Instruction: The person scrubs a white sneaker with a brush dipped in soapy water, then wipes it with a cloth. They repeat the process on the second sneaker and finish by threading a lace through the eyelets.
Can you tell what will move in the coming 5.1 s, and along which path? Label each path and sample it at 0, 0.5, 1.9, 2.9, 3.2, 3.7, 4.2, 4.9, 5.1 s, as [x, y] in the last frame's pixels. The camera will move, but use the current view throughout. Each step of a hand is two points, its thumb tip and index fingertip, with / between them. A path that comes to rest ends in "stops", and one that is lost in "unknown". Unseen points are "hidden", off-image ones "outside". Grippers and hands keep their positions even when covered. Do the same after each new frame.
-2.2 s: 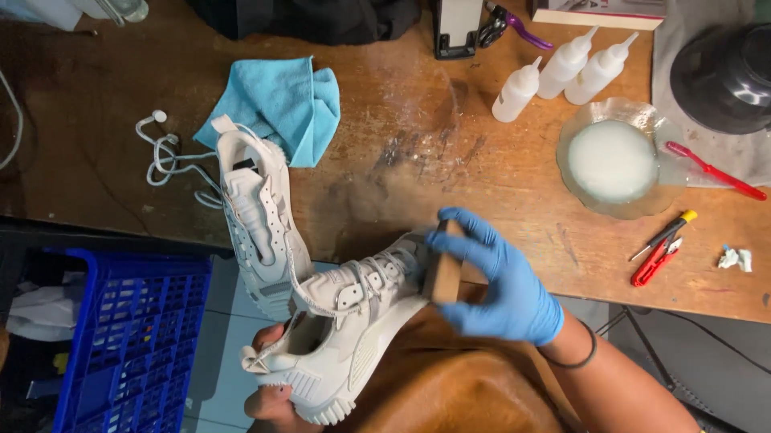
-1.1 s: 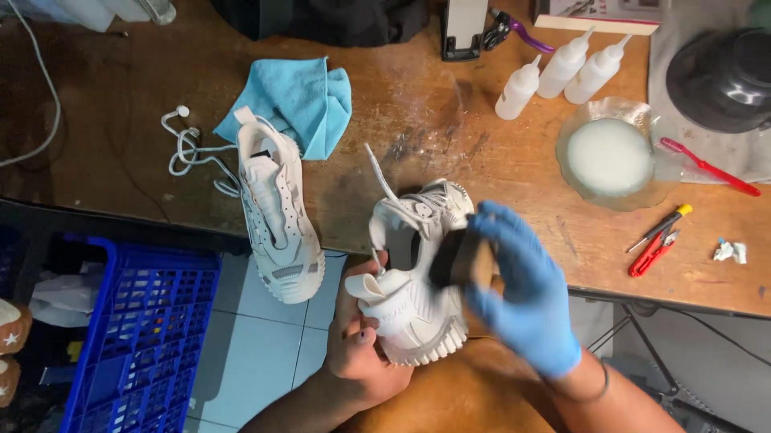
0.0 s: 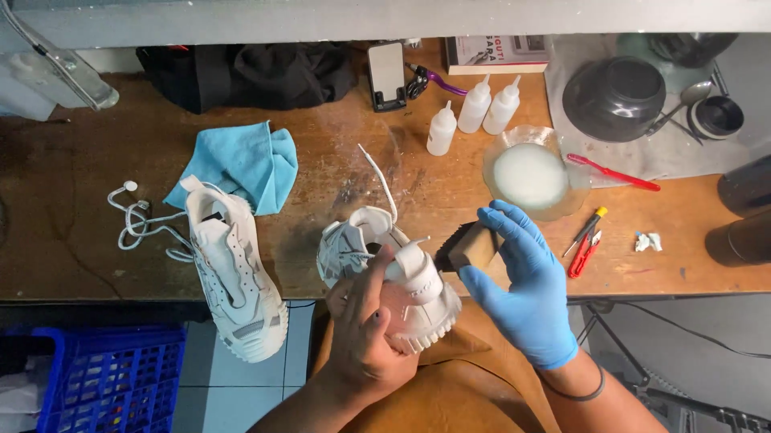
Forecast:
white laced sneaker: [392, 274] [375, 234] [374, 245] [374, 279] [379, 279] [396, 276] [396, 280] [382, 283] [382, 276]
wooden brush with black bristles: [470, 248] [453, 268] [461, 297] [504, 260] [505, 276] [465, 280] [471, 223] [418, 263] [461, 228]
left hand: [410, 319]/[380, 307] [404, 268]/[390, 267] [431, 282]/[466, 257] [359, 320]/[354, 232] [345, 318]/[360, 246] [341, 346]/[348, 279] [361, 361]/[363, 306] [359, 356]/[360, 305] [347, 345]/[319, 297]
right hand: [464, 279]/[480, 224] [443, 302]/[470, 238] [448, 313]/[487, 258] [493, 272]/[519, 242] [499, 292]/[523, 260] [462, 301]/[485, 257] [444, 253]/[459, 209] [409, 291]/[414, 238] [452, 243]/[463, 205]

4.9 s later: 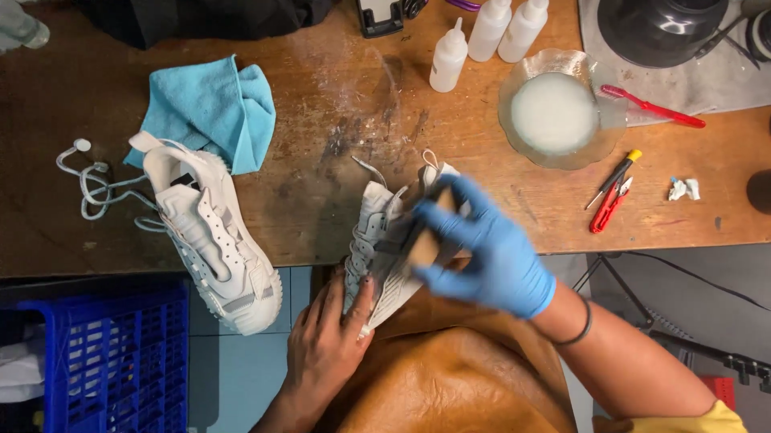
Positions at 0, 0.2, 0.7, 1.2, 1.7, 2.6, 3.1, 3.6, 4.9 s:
white laced sneaker: [385, 250] [385, 243] [400, 260] [412, 255] [410, 257] [394, 255] [384, 233] [407, 251] [427, 248]
wooden brush with black bristles: [428, 235] [477, 191] [461, 256] [500, 204] [474, 253] [464, 204] [412, 273] [475, 234] [465, 310]
left hand: [363, 325]/[362, 277] [349, 316]/[316, 268] [351, 324]/[362, 301] [363, 325]/[377, 306] [363, 324]/[377, 307] [337, 320]/[353, 306] [350, 317]/[353, 304] [367, 315]/[376, 300] [387, 320]/[386, 309]
right hand: [418, 266]/[424, 206] [467, 209]/[481, 164] [462, 277]/[466, 217] [475, 254]/[484, 207] [467, 294]/[471, 235] [461, 231]/[462, 190] [433, 284]/[428, 224] [468, 276]/[479, 218] [463, 358]/[467, 284]

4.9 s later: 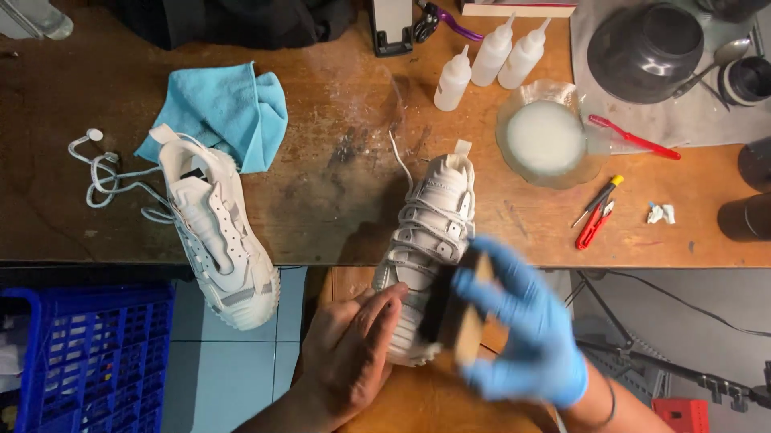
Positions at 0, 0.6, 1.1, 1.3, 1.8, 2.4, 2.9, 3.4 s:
white laced sneaker: [428, 247] [414, 249] [392, 250] [374, 243] [385, 249] [409, 239] [419, 274] [412, 257]
wooden brush with black bristles: [460, 307] [473, 208] [446, 236] [430, 246] [424, 232] [425, 283] [455, 212] [425, 306]
left hand: [387, 314]/[389, 300] [371, 317]/[381, 310] [347, 313]/[337, 296] [365, 329]/[287, 266] [362, 317]/[325, 275] [378, 344]/[355, 312] [364, 358]/[370, 359] [376, 374]/[360, 371]
right hand: [457, 352]/[464, 282] [452, 259]/[469, 198] [447, 259]/[466, 202] [415, 287]/[433, 232] [406, 305]/[396, 234] [429, 317]/[427, 245] [438, 255]/[441, 193] [436, 330]/[424, 249]

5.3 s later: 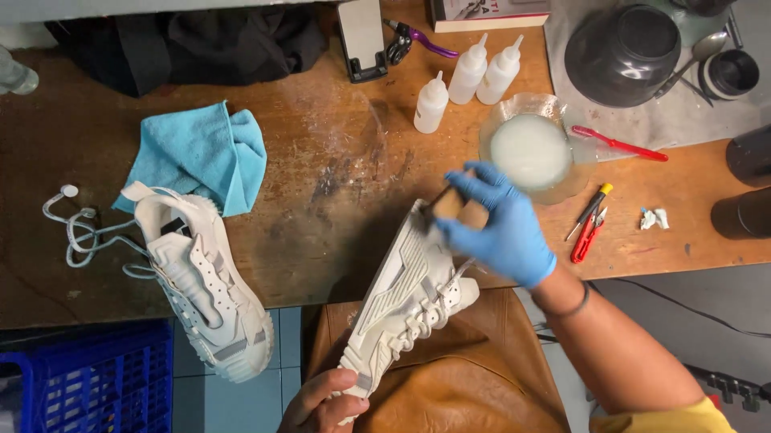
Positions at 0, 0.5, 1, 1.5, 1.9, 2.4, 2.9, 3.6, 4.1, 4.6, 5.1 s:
white laced sneaker: [404, 301] [389, 300] [381, 282] [372, 273] [367, 264] [352, 270] [329, 259] [423, 334] [421, 350] [284, 376] [275, 347]
wooden brush with black bristles: [449, 204] [445, 246] [400, 366] [419, 265] [400, 295] [477, 184] [435, 201] [468, 255] [459, 304] [439, 238] [428, 203]
left hand: [350, 421]/[357, 388] [341, 396]/[338, 372] [366, 382]/[335, 385] [369, 376]/[343, 359] [356, 374]/[333, 354] [351, 362]/[298, 330] [420, 233]/[379, 217] [426, 380]/[404, 362] [393, 399]/[407, 421] [262, 393]/outside [207, 332]/[210, 339]
right hand: [430, 244]/[433, 191] [443, 285]/[440, 229] [405, 370]/[403, 305] [403, 316]/[417, 260] [400, 315]/[398, 248] [471, 201]/[482, 158] [442, 204]/[438, 179] [474, 339]/[454, 258] [471, 373]/[441, 292] [414, 235]/[423, 208] [235, 178]/[234, 148]

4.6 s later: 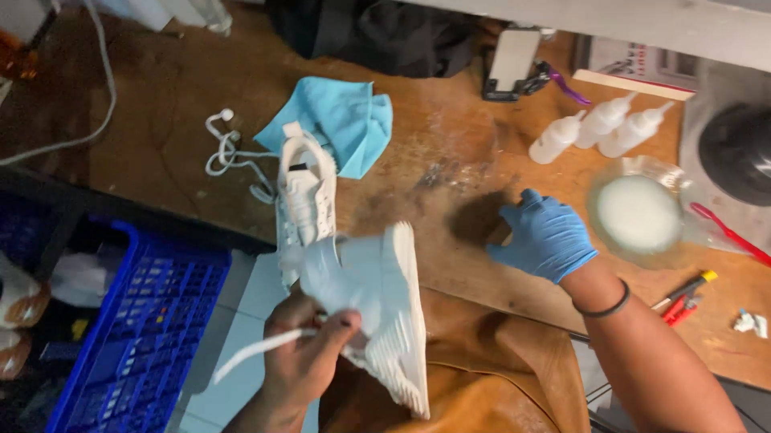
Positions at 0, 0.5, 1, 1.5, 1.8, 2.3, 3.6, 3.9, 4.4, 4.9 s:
white laced sneaker: [371, 313] [356, 291] [414, 330] [422, 293] [437, 330] [425, 289] [432, 295] [443, 269] [464, 281] [481, 297]
wooden brush with black bristles: [540, 250] [523, 220] stops
light blue cloth: [337, 121] [324, 124] [397, 199] [541, 355] [482, 237] [504, 392] [487, 380] [501, 325] [603, 371] [605, 270]
left hand: [352, 318]/[329, 348] [308, 257]/[308, 263] [384, 247]/[393, 225] [398, 239]/[407, 243] [425, 260]/[446, 246] [414, 254]/[419, 239] [438, 271]/[444, 231] [438, 231]/[440, 201] [424, 220]/[420, 200] [423, 302]/[413, 272]
right hand: [496, 249]/[512, 228] [356, 145]/[364, 121] [404, 268]/[403, 222] [579, 343]/[563, 330] [454, 284]/[461, 230] [514, 386]/[491, 368] [501, 413]/[479, 374] [481, 379]/[503, 307] [580, 403]/[600, 369] [632, 263]/[618, 251]

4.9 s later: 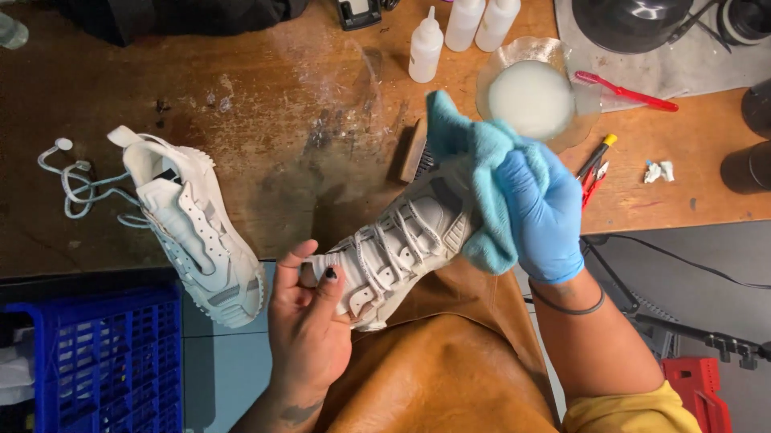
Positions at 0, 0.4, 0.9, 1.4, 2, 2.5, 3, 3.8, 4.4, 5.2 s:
white laced sneaker: [392, 247] [382, 252] [357, 252] [358, 263] [332, 246] [310, 229] [374, 317] [388, 335] [393, 310] [392, 305]
light blue cloth: [484, 178] [382, 250] [411, 239] [467, 301] [480, 299] [386, 355] [366, 157] [373, 207] [406, 178] [453, 195]
left hand: [331, 275]/[315, 248] [329, 281]/[323, 282] [342, 315]/[319, 280] [343, 305]/[304, 262] [330, 289]/[283, 249] [300, 287]/[258, 251] [316, 317]/[328, 277] [338, 340]/[346, 315] [346, 319]/[349, 301] [347, 313]/[347, 296]
right hand: [510, 161]/[498, 153] [384, 323]/[365, 281] [422, 274]/[417, 220] [494, 293]/[470, 290] [485, 293]/[486, 315] [420, 359]/[394, 350] [361, 252]/[342, 185] [386, 209]/[380, 173] [421, 189]/[420, 184] [453, 230]/[450, 198]

